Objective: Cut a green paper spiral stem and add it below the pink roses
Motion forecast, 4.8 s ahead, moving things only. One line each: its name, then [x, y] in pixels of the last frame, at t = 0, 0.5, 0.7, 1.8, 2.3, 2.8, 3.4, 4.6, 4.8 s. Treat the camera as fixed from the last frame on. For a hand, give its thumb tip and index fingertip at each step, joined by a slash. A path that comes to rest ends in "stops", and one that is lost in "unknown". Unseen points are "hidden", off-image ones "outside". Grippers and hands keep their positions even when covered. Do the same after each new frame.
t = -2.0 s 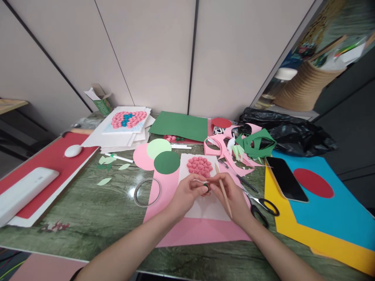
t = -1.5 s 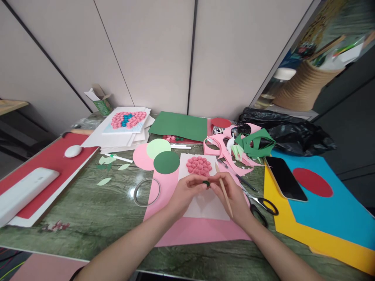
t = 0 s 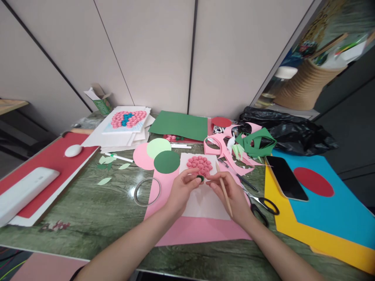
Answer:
small rolled green paper rose: [200, 178] [196, 177] [193, 170] [189, 137] hidden hidden hidden hidden hidden
wooden stick: [224, 191] [222, 191] [225, 192] [241, 206] [268, 203] [283, 201] stops
black-handled scissors: [255, 201] [255, 201] [255, 201] [255, 201] [255, 201] [255, 201] [254, 206] [230, 169] [229, 169]
left hand: [202, 179]/[200, 170] [200, 178]/[196, 170] [195, 171]/[192, 168] [193, 134]/[193, 136] unknown
right hand: [212, 184]/[213, 179] [212, 185]/[212, 180] [212, 183]/[214, 179] [216, 184]/[211, 181] [258, 182]/[253, 185] [268, 193]/[266, 187] [266, 208]/[258, 195] [234, 172]/[228, 167] [236, 168]/[227, 169]

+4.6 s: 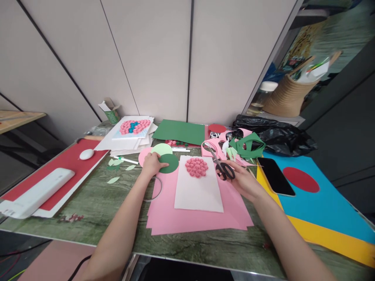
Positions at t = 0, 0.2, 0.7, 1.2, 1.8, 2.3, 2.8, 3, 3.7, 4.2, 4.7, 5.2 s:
black-handled scissors: [221, 166] [221, 166] [218, 168] [223, 166] [212, 182] stops
dark green paper circle: [168, 163] [168, 163] [168, 162] [164, 149] [187, 162] [184, 159] [186, 161] [186, 161] [186, 161] [185, 161] [185, 160] [188, 163]
left hand: [167, 165]/[159, 157] [168, 165]/[160, 156] [168, 165]/[163, 156] [164, 149]/[160, 147] [183, 160]/[179, 159] [181, 158]/[177, 155] [182, 159]/[177, 154] [183, 159]/[178, 154] [183, 159]/[178, 154] [182, 159]/[177, 153] [181, 158]/[176, 152] [184, 161]/[177, 150]
right hand: [224, 168]/[220, 165] [225, 164]/[219, 166] [220, 171]/[217, 165] [221, 167]/[221, 165] [209, 181]/[208, 179] [210, 180]/[209, 178] [209, 180]/[208, 178] [209, 180]/[208, 179] [209, 180]/[208, 178] [208, 183]/[208, 178] stops

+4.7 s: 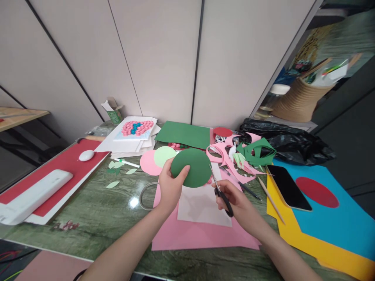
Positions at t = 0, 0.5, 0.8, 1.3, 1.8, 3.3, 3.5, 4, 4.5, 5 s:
dark green paper circle: [191, 168] [195, 171] [196, 172] [195, 171] [194, 170] [195, 173] [195, 173] [193, 172] [195, 175] [196, 175]
left hand: [188, 166]/[181, 158] [190, 168]/[183, 155] [192, 170]/[185, 157] [191, 169]/[184, 156] [189, 168]/[182, 154] [192, 169]/[185, 154] [191, 169]/[185, 154] [190, 168]/[184, 154] [193, 170]/[187, 154] [194, 170]/[188, 154]

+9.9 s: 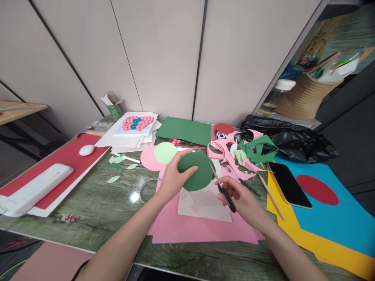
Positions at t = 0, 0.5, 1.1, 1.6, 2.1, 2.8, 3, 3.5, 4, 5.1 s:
dark green paper circle: [196, 171] [196, 172] [198, 175] [197, 174] [196, 173] [198, 178] [197, 177] [196, 174] [197, 179] [196, 176]
left hand: [194, 167]/[192, 152] [196, 168]/[194, 154] [198, 171]/[198, 156] [197, 169]/[196, 155] [197, 169]/[195, 155] [200, 175]/[200, 159] [199, 173]/[199, 157] stops

